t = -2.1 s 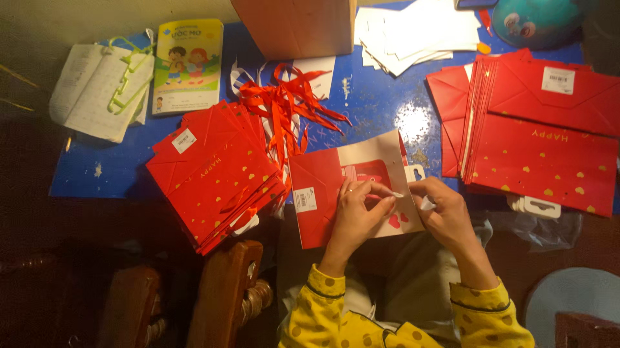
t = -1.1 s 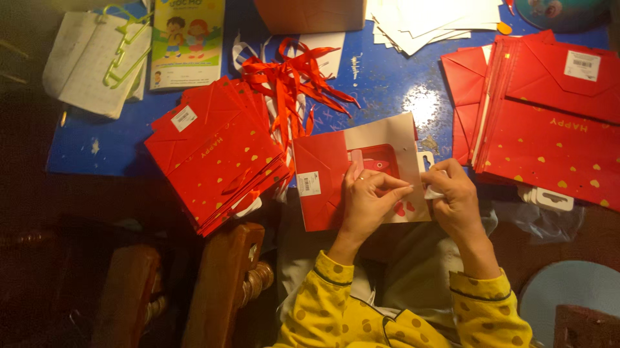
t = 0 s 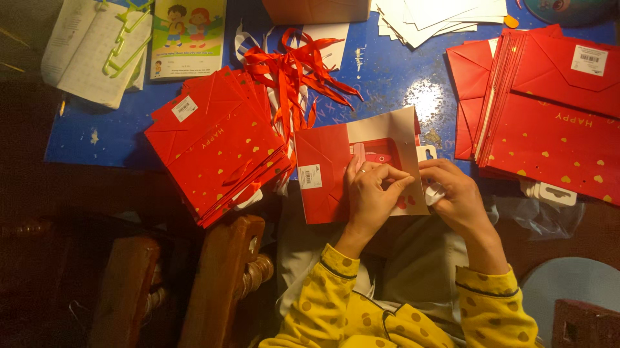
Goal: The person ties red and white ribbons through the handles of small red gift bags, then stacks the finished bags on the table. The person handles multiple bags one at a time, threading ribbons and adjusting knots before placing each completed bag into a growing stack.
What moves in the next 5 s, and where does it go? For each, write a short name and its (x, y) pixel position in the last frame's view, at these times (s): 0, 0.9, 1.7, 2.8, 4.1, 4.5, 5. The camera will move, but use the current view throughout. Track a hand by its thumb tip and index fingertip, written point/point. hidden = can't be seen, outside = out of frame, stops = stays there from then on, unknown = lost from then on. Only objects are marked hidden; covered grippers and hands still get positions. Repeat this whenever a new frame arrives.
red and white camera-print gift bag: (359, 166) (365, 164) (364, 163) (367, 125) (352, 160) stops
white ribbon: (433, 192) (432, 181) (293, 105) (273, 84) stops
white ribbon: hidden hidden hidden hidden (402, 158) (401, 164) (404, 173)
left hand: (411, 179)/(405, 179) (421, 164)/(406, 157) (418, 164)/(410, 155) (364, 211)/(366, 213) (407, 155)/(397, 155) (397, 165)/(393, 170) (405, 149)/(393, 155)
right hand: (421, 195)/(416, 173) (440, 181)/(433, 167) (350, 103)/(347, 83) (429, 180)/(429, 175) (413, 150)/(407, 143) (410, 154)/(408, 151) (408, 161)/(405, 149)

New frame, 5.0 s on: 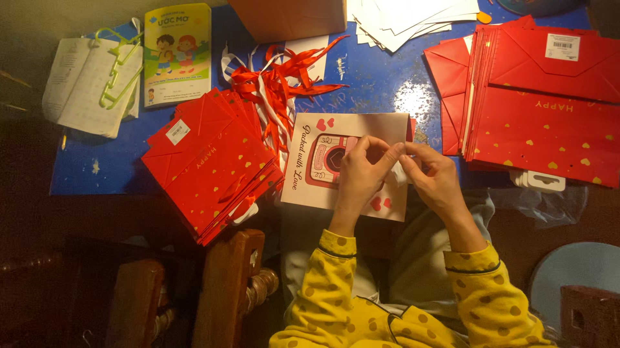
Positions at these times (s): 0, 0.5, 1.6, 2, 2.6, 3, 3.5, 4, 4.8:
white ribbon: (400, 170) (400, 177) (381, 178) (388, 189) (383, 181) (374, 177) (372, 166) (355, 156) (335, 155)
left hand: (398, 146)/(387, 154) (396, 154)/(389, 158) (374, 149)/(379, 150) (393, 158)/(389, 157) (387, 166)/(388, 171) (380, 162)/(382, 162) (398, 162)/(390, 155) (390, 161)/(386, 153) (350, 153)/(311, 136)
right hand: (403, 158)/(399, 146) (401, 163)/(397, 148) (402, 162)/(400, 144) (403, 165)/(400, 146) (425, 156)/(399, 152) (413, 154)/(393, 152) (412, 155)/(394, 152) (404, 163)/(398, 155) (407, 157)/(404, 146)

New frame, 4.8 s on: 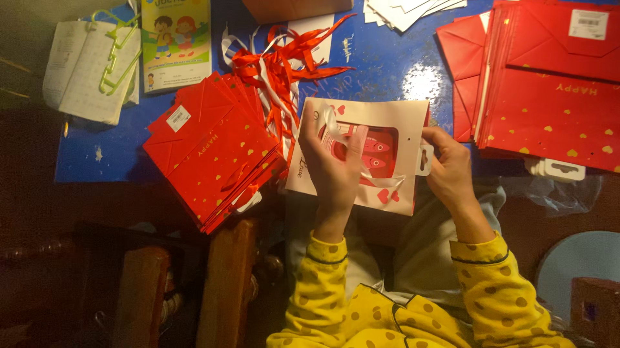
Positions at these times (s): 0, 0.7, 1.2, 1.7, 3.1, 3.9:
red and white camera-print gift bag: (357, 155) (353, 142) stops
white ribbon: (341, 141) (334, 126) (335, 125) (335, 125) (332, 134) (334, 138)
left hand: (357, 138)/(316, 120) (395, 160)/(386, 159) (394, 162)/(385, 161) (391, 163)/(383, 163) (393, 164)/(387, 160) (397, 162)/(387, 164)
right hand: (416, 143)/(413, 132) (408, 165)/(405, 148) (402, 163)/(403, 153) (407, 164)/(406, 162) (421, 154)/(409, 144) (418, 148)/(420, 146)

